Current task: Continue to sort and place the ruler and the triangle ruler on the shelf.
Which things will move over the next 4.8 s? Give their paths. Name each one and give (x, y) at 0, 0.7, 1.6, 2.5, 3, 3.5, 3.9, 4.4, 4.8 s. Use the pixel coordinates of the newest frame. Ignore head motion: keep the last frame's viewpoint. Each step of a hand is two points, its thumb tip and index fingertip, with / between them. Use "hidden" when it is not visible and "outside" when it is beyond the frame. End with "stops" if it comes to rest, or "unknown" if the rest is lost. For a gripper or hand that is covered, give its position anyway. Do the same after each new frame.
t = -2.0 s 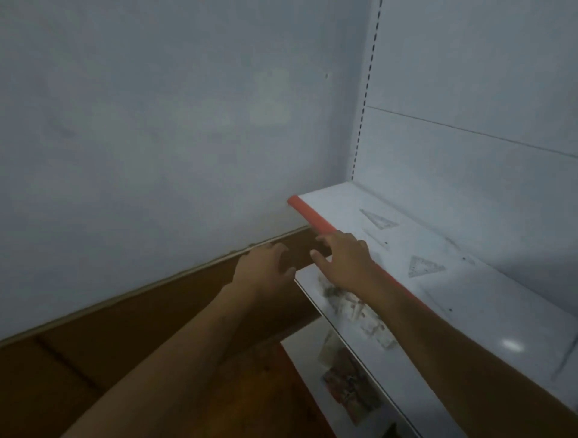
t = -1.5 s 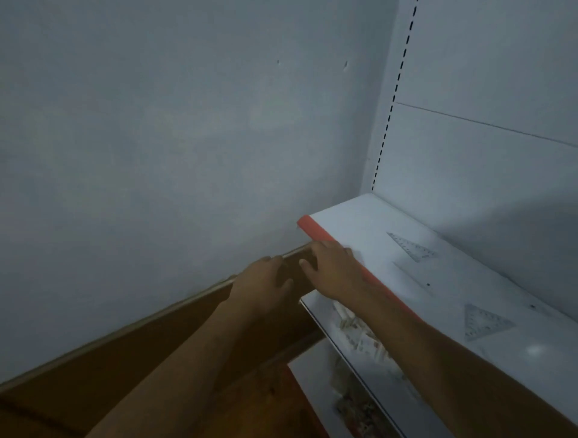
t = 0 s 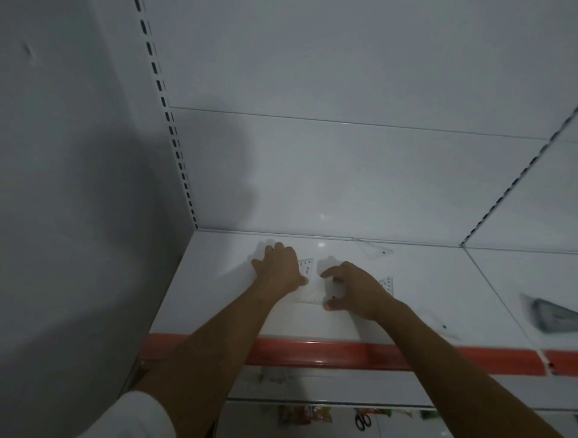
narrow clear triangle ruler with black markings: (305, 266) (298, 266) (299, 288) hidden hidden (288, 273) (282, 273) (290, 271) (297, 274)
left hand: (308, 278)/(288, 255) (309, 281)/(284, 258) (303, 284)/(295, 287) unknown

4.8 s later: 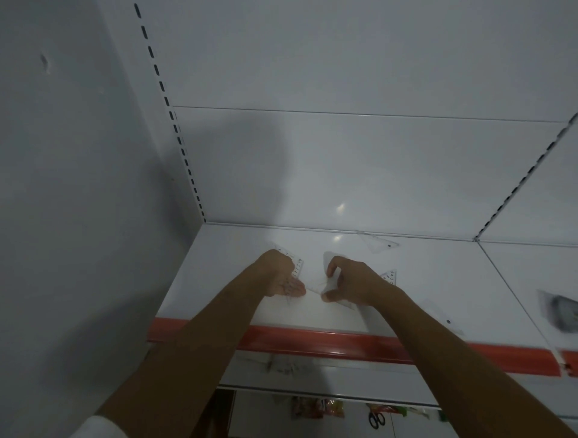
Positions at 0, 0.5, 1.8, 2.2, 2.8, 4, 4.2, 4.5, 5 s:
narrow clear triangle ruler with black markings: (294, 266) (292, 262) (423, 255) outside outside outside outside outside outside
clear triangle ruler with faint markings: (329, 287) (328, 286) (463, 290) outside outside outside outside outside outside
left hand: (289, 270)/(300, 281) (288, 268)/(299, 280) (426, 263)/(433, 261) outside outside outside outside outside outside
right hand: (321, 298)/(328, 277) (321, 299)/(328, 276) (475, 269)/(479, 279) outside outside outside outside outside outside

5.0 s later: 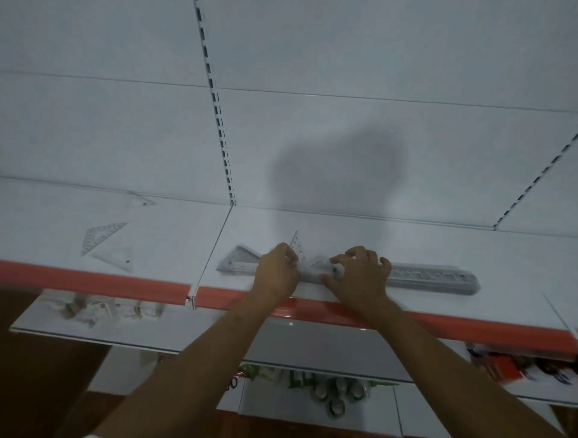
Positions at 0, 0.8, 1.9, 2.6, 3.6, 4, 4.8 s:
narrow clear triangle ruler with black markings: (295, 247) (248, 223) (239, 261) stops
left hand: (293, 272)/(296, 264) (263, 227)/(267, 237) (219, 263)/(212, 253) outside outside (68, 224)/(76, 209) (85, 237)/(97, 217)
right hand: (321, 271)/(332, 256) (255, 268)/(267, 257) (250, 261)/(257, 243) outside outside (58, 198)/(76, 190) (94, 253)/(116, 237)

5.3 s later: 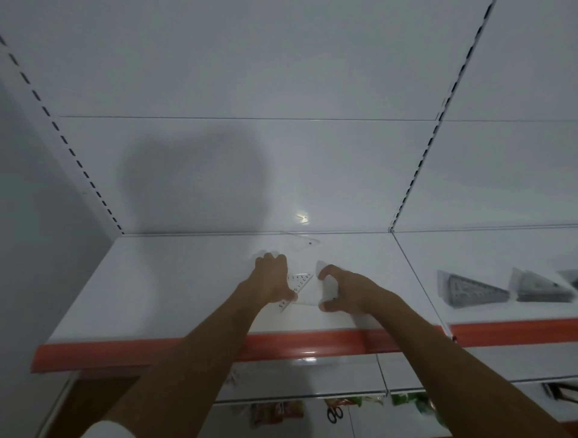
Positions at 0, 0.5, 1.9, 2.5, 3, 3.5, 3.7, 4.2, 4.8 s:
wide clear triangle ruler with black markings: (297, 285) (295, 284) (382, 278) outside outside outside outside (559, 245) (521, 256)
clear triangle ruler with faint markings: (322, 294) (321, 293) (409, 273) outside outside outside outside outside (537, 280)
left hand: (297, 296)/(284, 267) (301, 299)/(282, 275) (377, 278)/(379, 272) outside outside outside outside outside/(547, 226) (534, 263)/(498, 236)
right hand: (319, 307)/(320, 277) (321, 306)/(321, 282) (421, 279)/(434, 255) outside outside outside outside outside (561, 284)/(547, 260)

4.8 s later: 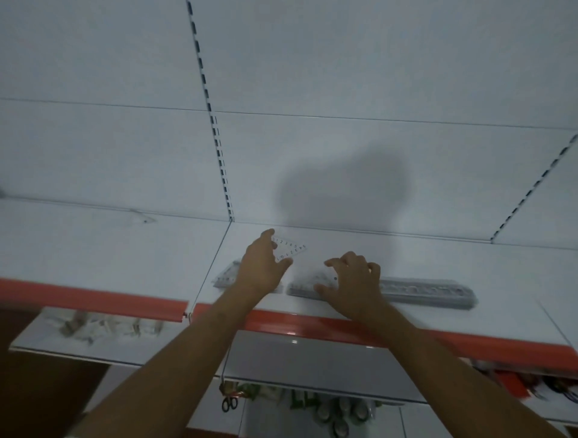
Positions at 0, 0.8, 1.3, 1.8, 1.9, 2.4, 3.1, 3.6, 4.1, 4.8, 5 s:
wide clear triangle ruler with black markings: (287, 249) (308, 269) (322, 281) (318, 283) (319, 283) hidden hidden hidden hidden hidden hidden
left hand: (291, 257)/(271, 228) (309, 278)/(298, 249) (324, 286)/(312, 258) (294, 286)/(300, 263) (296, 287)/(301, 263) (157, 287)/(133, 263) outside outside (31, 218)/(37, 206) (82, 227)/(90, 218) (82, 223)/(88, 217)
right hand: (314, 281)/(325, 259) (316, 280)/(329, 255) (324, 289)/(333, 271) (326, 296)/(336, 286) (326, 297)/(338, 286) (172, 256)/(181, 233) outside outside (52, 219)/(75, 212) (117, 215)/(135, 209) (117, 215)/(130, 208)

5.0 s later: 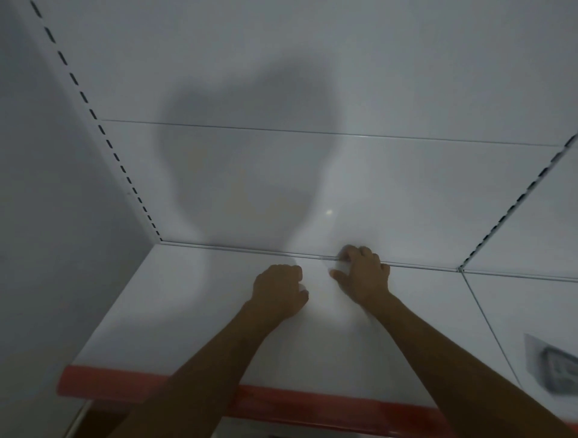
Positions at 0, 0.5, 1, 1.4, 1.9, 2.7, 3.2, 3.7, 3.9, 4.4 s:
clear triangle ruler with faint markings: (343, 261) (357, 253) (476, 285) outside outside outside outside outside outside outside
left hand: (305, 285)/(300, 273) (350, 279)/(336, 270) (489, 300)/(478, 273) outside unknown
right hand: (331, 269)/(341, 258) (360, 252)/(363, 262) (503, 287)/(492, 307) outside unknown

